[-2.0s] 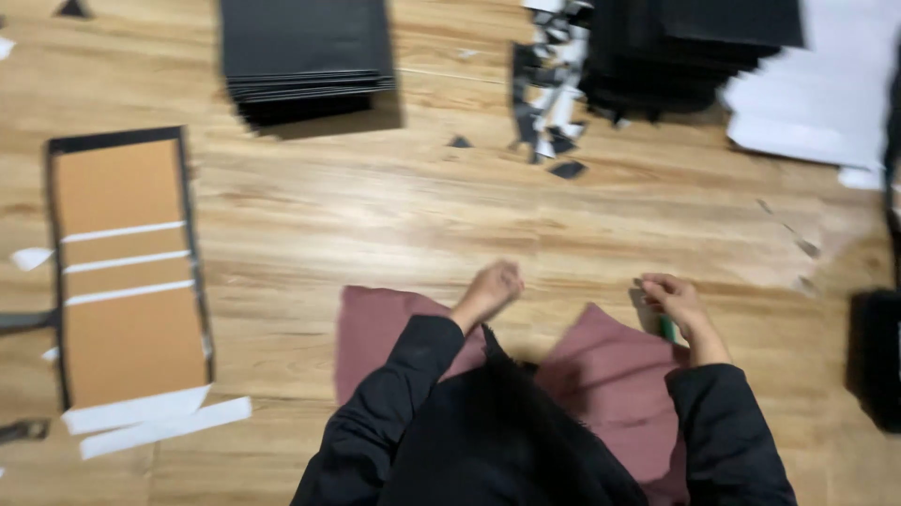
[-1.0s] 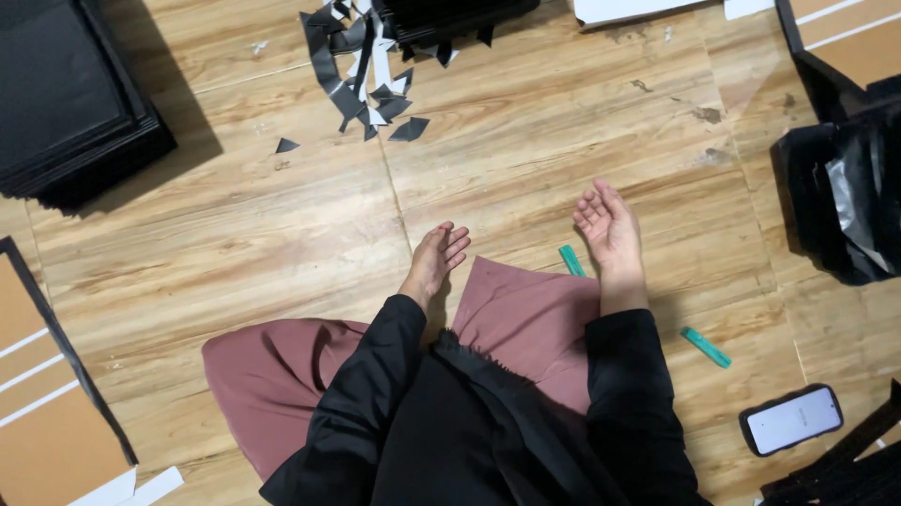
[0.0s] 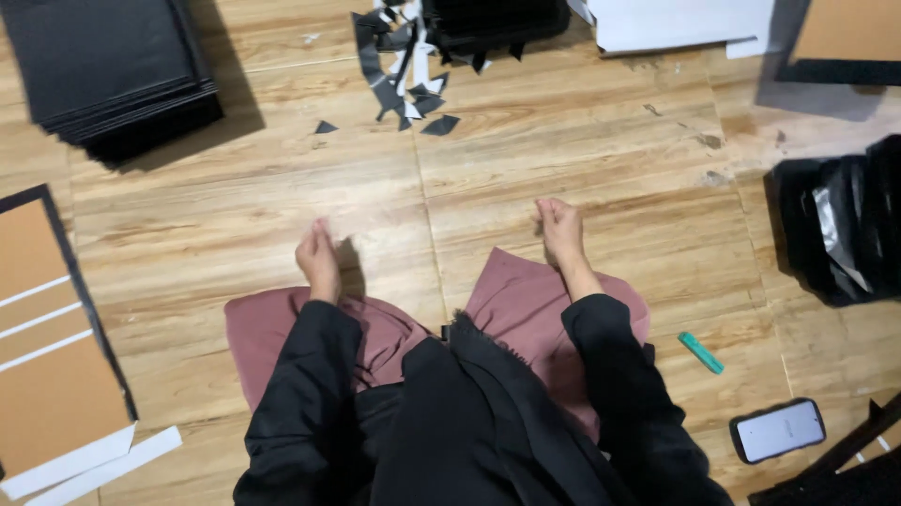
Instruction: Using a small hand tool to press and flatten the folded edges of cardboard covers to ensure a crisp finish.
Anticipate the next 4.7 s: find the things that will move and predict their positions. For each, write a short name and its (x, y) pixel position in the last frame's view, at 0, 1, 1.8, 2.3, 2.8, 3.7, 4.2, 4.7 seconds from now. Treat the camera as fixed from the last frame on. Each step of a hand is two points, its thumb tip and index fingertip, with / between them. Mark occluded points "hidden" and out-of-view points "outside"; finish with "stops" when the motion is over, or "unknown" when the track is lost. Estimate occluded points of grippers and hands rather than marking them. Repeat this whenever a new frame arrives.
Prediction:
stack of black-edged cardboard covers: hidden (672, 252) (665, 241) (726, 216) (625, 88) (375, 189) (352, 168) (372, 196)
black-edged cardboard cover: hidden (644, 61) (632, 62) hidden hidden (598, 184) (554, 145) (572, 162)
black-edged cardboard cover: hidden (636, 22) (629, 22) hidden hidden (625, 184) (588, 141) (607, 157)
left hand: (322, 219)/(328, 232) (519, 198)/(539, 207) (619, 180)/(604, 188) (667, 225)/(666, 223) (600, 168)/(628, 153) (389, 220)/(384, 231) (351, 202)/(345, 220) (386, 248)/(395, 263)
right hand: (539, 199)/(536, 214) (756, 199)/(755, 199) (690, 154)/(691, 162) (754, 127)/(767, 111) unknown

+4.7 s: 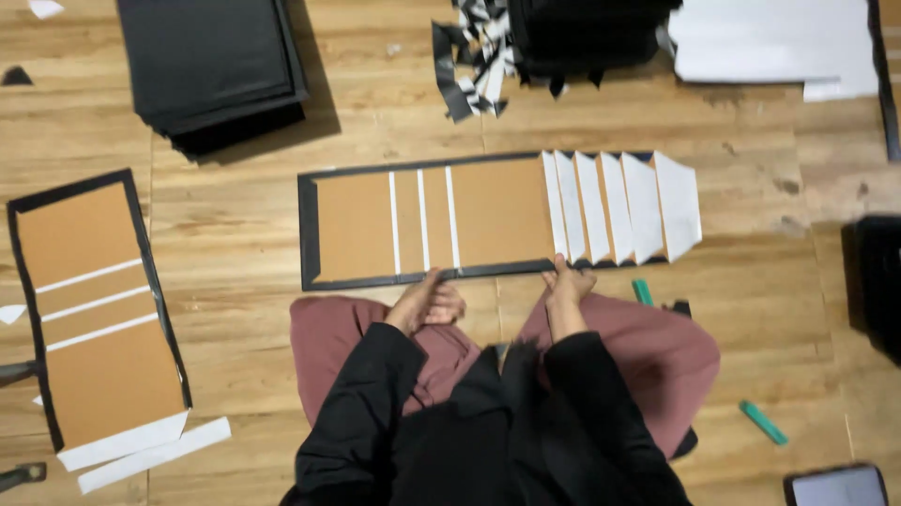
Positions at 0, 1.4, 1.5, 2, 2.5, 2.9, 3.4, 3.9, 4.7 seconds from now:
green hand tool: (642, 292) (647, 283) (674, 270) (554, 208) (518, 179) (508, 200) (506, 260) (510, 210) (560, 261)
stack of black-edged cardboard covers: (429, 219) (408, 208) (405, 208) (359, 213) stops
left hand: (442, 274)/(447, 289) (515, 242)/(527, 234) (500, 247)/(531, 232) (493, 252)/(512, 229) (493, 246)/(500, 234) (490, 240)/(496, 231) (486, 240)/(503, 216) (484, 236)/(498, 214) (503, 235)/(526, 228)
right hand: (556, 256)/(583, 266) (649, 295)/(658, 282) (667, 280)/(682, 266) (557, 213)/(577, 209) (515, 189)/(522, 180) (508, 211)/(514, 204) (507, 270)/(514, 257) (508, 216)/(515, 209) (556, 259)/(569, 253)

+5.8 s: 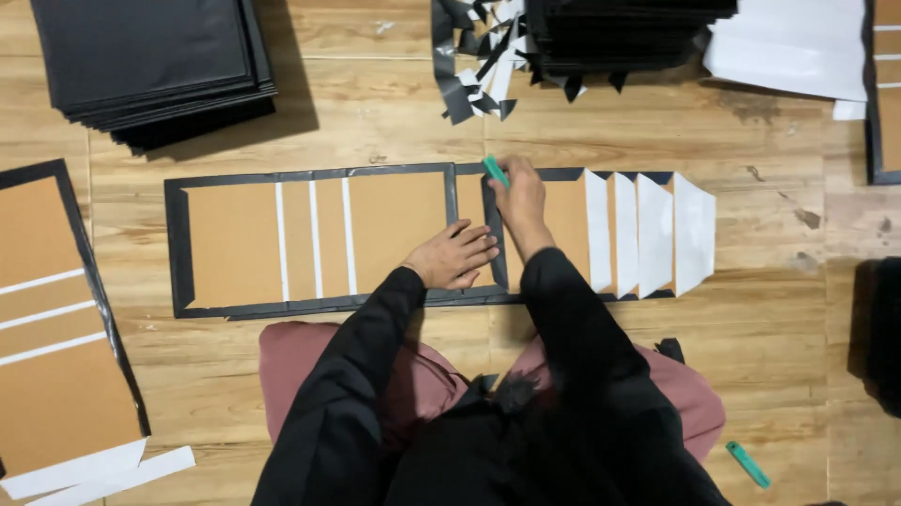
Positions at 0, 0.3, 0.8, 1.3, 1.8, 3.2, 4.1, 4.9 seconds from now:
green hand tool: (497, 173) (500, 232) (501, 338) (513, 233) (477, 210) (667, 276) (558, 181) (550, 183)
stack of black-edged cardboard covers: (327, 238) (327, 238) (327, 238) (327, 238) (327, 238) (375, 243) (338, 244) (338, 244)
left hand: (480, 276)/(498, 255) (477, 272)/(478, 259) (483, 255)/(494, 242) (459, 284)/(484, 257) (461, 275)/(478, 250) (569, 267)/(600, 264) (543, 269)/(540, 261) (538, 254)/(543, 245)
right hand: (490, 189)/(500, 171) (497, 243)/(504, 230) (496, 346)/(503, 330) (511, 240)/(521, 215) (478, 224)/(478, 203) (665, 277)/(695, 269) (554, 199)/(560, 184) (547, 203)/(555, 189)

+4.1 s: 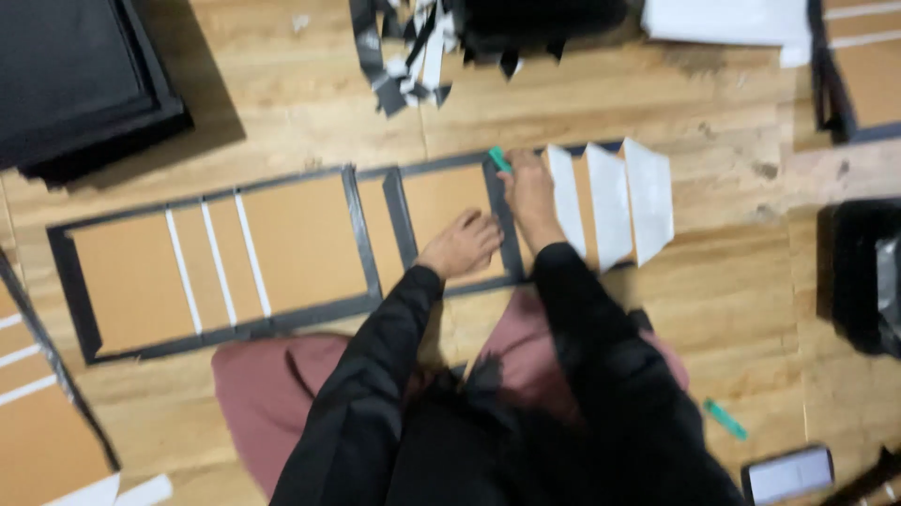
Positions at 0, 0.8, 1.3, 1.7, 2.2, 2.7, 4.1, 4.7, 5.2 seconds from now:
green hand tool: (501, 162) (494, 165) (575, 264) (617, 240) (607, 246) (537, 184) (552, 266) (640, 239) (630, 254)
stack of black-edged cardboard covers: (282, 253) (282, 253) (282, 253) (312, 252) (303, 257) (306, 259) (306, 259) (306, 259) (289, 264)
left hand: (494, 255)/(491, 247) (487, 240)/(492, 230) (543, 245)/(600, 229) (530, 250)/(581, 233) (525, 248)/(549, 239) (536, 251)/(527, 245) (533, 242)/(535, 236) (595, 228)/(645, 191) (360, 259)/(334, 222)
right hand: (500, 181)/(503, 164) (494, 185)/(500, 170) (566, 275)/(578, 268) (610, 242)/(626, 233) (599, 245)/(617, 236) (531, 195)/(541, 180) (551, 273)/(554, 265) (626, 237)/(648, 237) (594, 246)/(606, 223)

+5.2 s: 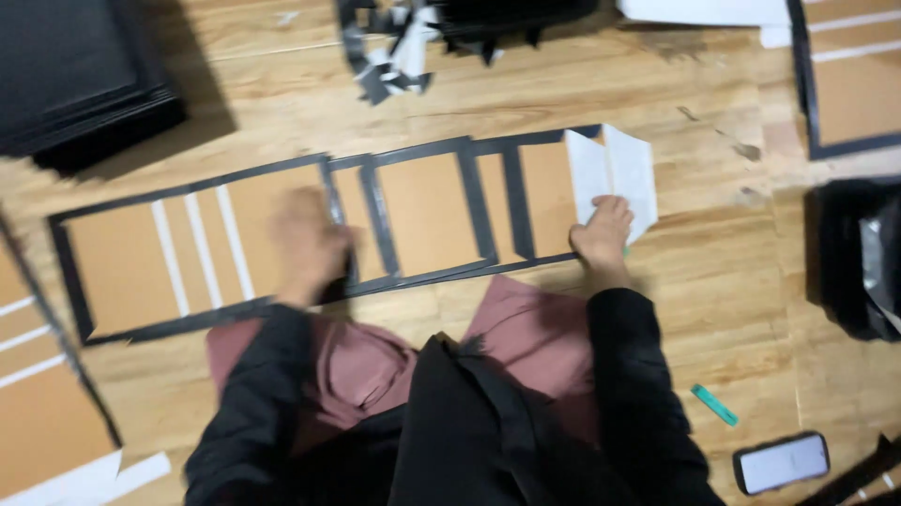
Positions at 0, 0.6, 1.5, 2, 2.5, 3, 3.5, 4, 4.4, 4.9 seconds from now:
stack of black-edged cardboard covers: (282, 236) (285, 246) (353, 220) (391, 222) (346, 194) (309, 259) (318, 348) (253, 238) (35, 74) (22, 63)
left hand: (351, 234)/(326, 198) (236, 294)/(186, 273) (253, 264)/(215, 259) (275, 253)/(252, 255) (185, 266)/(151, 238) (167, 310)/(111, 308) (255, 348)/(247, 324) (182, 331)/(185, 303) outside (161, 164)/(80, 143)
right hand: (583, 226)/(594, 203) (368, 237)/(400, 229) (471, 214)/(498, 204) (498, 210)/(532, 198) (511, 225)/(543, 195) (458, 284)/(486, 260) (436, 441)/(436, 409) (394, 312)/(383, 286) (202, 129)/(209, 91) (269, 127)/(269, 113)

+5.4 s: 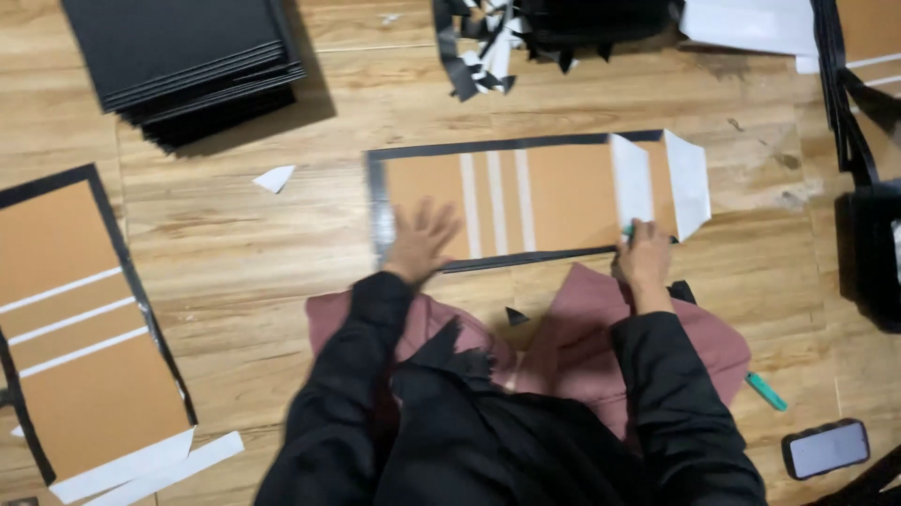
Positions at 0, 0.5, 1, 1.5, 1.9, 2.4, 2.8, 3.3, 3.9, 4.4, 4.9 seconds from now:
green hand tool: (629, 232) (534, 229) (599, 209) (595, 200) (589, 208) (596, 216) (596, 218) (501, 189) (494, 258) (517, 292) (510, 310)
black-edged cardboard cover: (510, 201) (397, 216) (399, 215) (389, 222) (382, 223) (371, 226) (357, 233) stops
left hand: (449, 260)/(460, 224) (332, 287)/(345, 249) (536, 222)/(555, 215) (513, 216)/(530, 212) (492, 245)/(512, 221) (484, 239)/(502, 219) (477, 243)/(484, 226) (480, 249)/(468, 236) (471, 234)/(473, 220) (458, 261)/(456, 221) (463, 285)/(450, 245)
right hand: (620, 241)/(633, 217) (542, 241)/(546, 223) (603, 211)/(607, 205) (602, 201)/(606, 195) (592, 210)/(600, 203) (598, 218)/(603, 215) (598, 219)/(601, 216) (498, 194)/(504, 179) (499, 267)/(499, 256) (518, 309)/(524, 293) (522, 331)/(521, 311)

